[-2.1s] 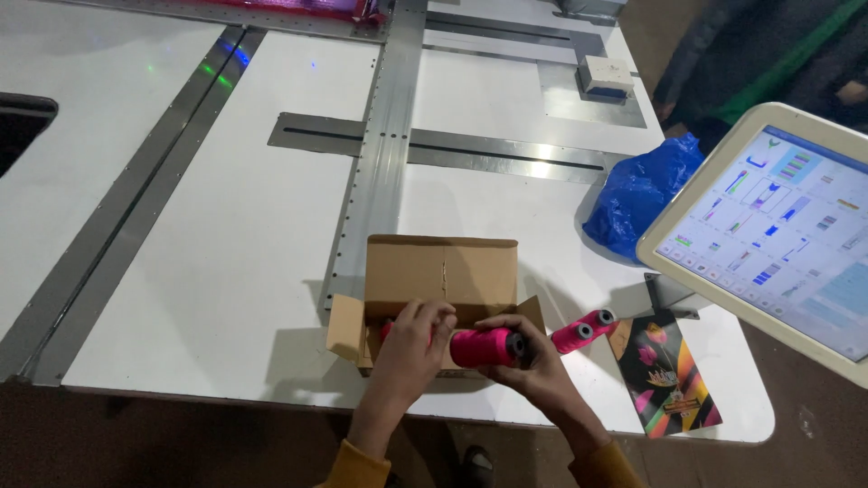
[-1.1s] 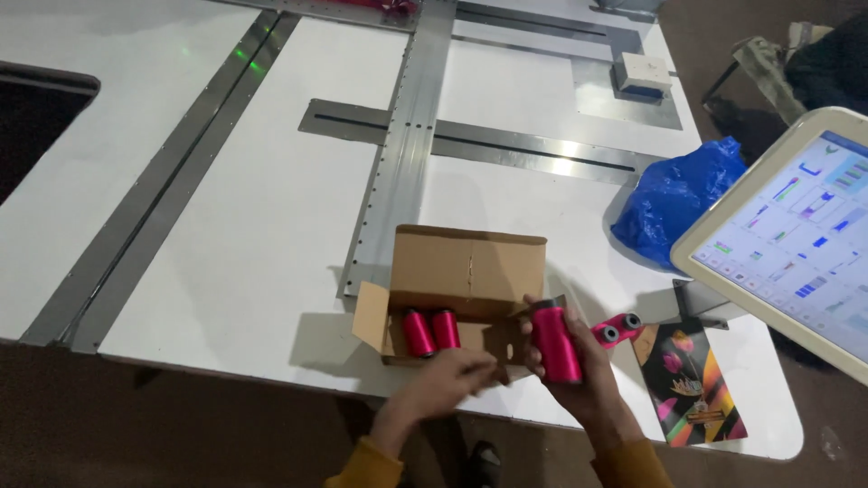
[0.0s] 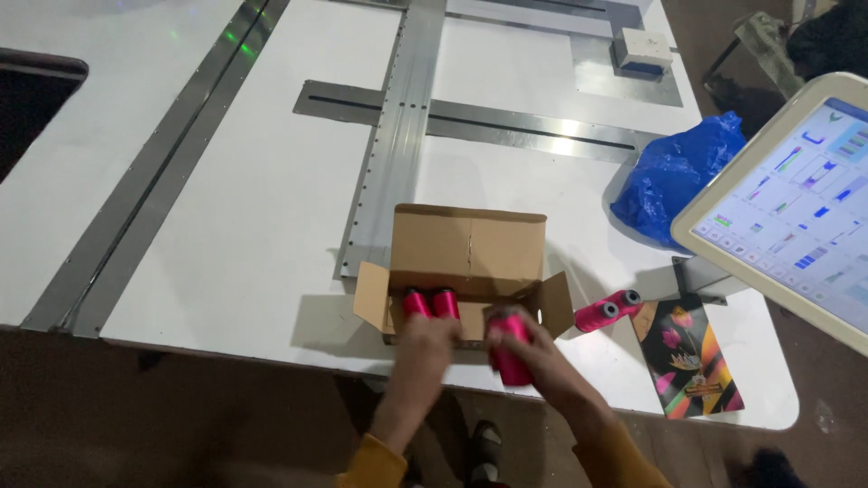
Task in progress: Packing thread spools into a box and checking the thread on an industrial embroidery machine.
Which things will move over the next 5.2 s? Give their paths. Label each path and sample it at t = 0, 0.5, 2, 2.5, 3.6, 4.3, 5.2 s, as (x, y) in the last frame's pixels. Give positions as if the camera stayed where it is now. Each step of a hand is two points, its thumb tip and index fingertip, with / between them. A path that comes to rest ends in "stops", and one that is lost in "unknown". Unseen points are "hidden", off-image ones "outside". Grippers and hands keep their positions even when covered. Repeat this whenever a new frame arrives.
pink thread spool: (510, 347) (467, 317) hidden (507, 333) stops
pink thread spool: (595, 316) (595, 316) (576, 318) (549, 322) (514, 328) (517, 334) (575, 287)
left hand: (453, 336)/(465, 338) (392, 321)/(389, 321) (544, 330)/(540, 328) (513, 332)/(516, 321) (480, 336)/(478, 333) (500, 339)/(496, 326) (446, 317)/(449, 319)
right hand: (492, 337)/(488, 320) (474, 309)/(488, 305) (593, 334)/(595, 307) (545, 350)/(550, 299) (508, 343)/(507, 301) (517, 321)/(501, 295) (599, 267)/(555, 256)

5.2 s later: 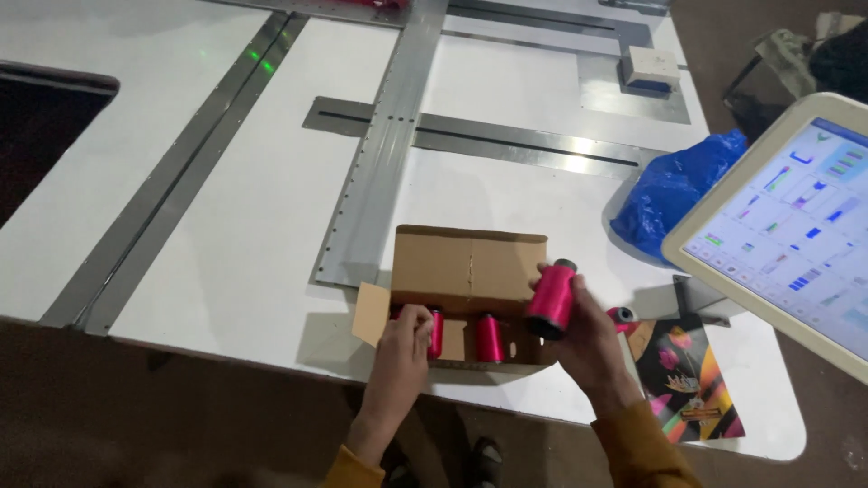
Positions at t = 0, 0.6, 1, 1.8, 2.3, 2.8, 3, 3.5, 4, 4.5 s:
pink thread spool: (552, 298) (518, 289) (471, 319) (488, 342) stops
pink thread spool: (620, 319) (620, 319) (620, 319) (620, 319) (609, 320) (546, 306) (527, 297) (509, 304) (494, 319) (477, 324)
left hand: (429, 325)/(433, 327) (443, 313)/(444, 316) (394, 311)/(402, 312) (437, 315)/(445, 318) (503, 330)/(506, 323) (528, 340)/(506, 274) (490, 326)/(504, 333) (450, 327)/(451, 317) (456, 330)/(454, 319) (439, 332)/(435, 321)
right hand: (579, 280)/(540, 268) (532, 289)/(533, 261) (467, 331)/(477, 309) (570, 325)/(573, 324) (604, 326)/(617, 304) (559, 312)/(541, 285) (541, 312)/(522, 283) (540, 302)/(511, 303) (509, 320)/(488, 306) (498, 314)/(476, 315)

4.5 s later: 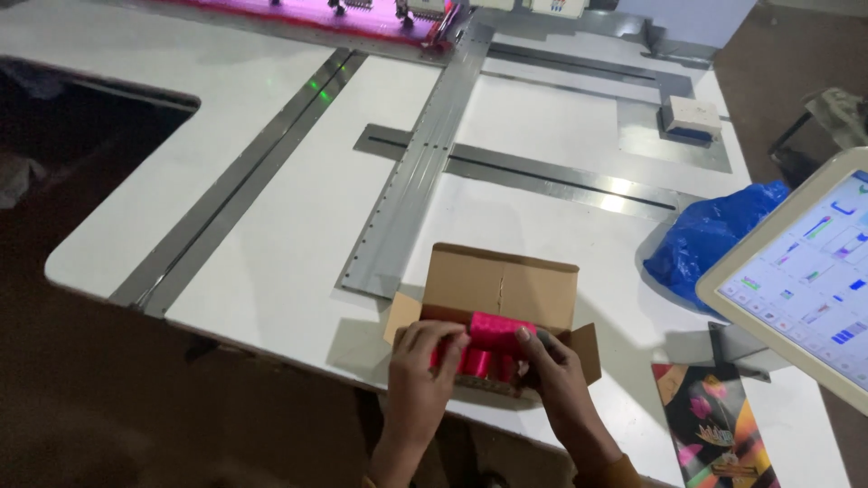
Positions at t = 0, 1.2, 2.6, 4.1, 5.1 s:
pink thread spool: (502, 333) (522, 348) hidden hidden hidden
left hand: (464, 340)/(461, 330) (384, 345)/(389, 344) unknown
right hand: (522, 331)/(500, 331) (506, 371)/(520, 349) outside outside outside

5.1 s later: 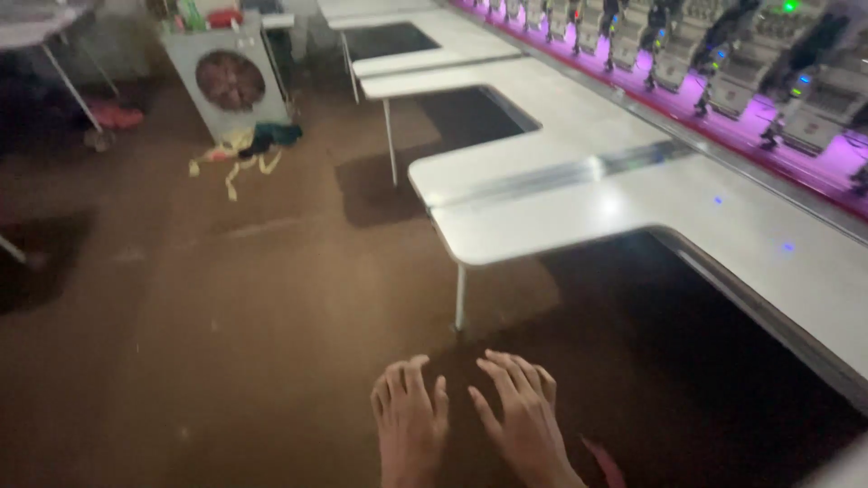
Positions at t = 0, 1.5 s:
left hand: (439, 378)/(423, 357) (434, 69)/(439, 62)
right hand: (472, 387)/(476, 360) (443, 82)/(450, 74)

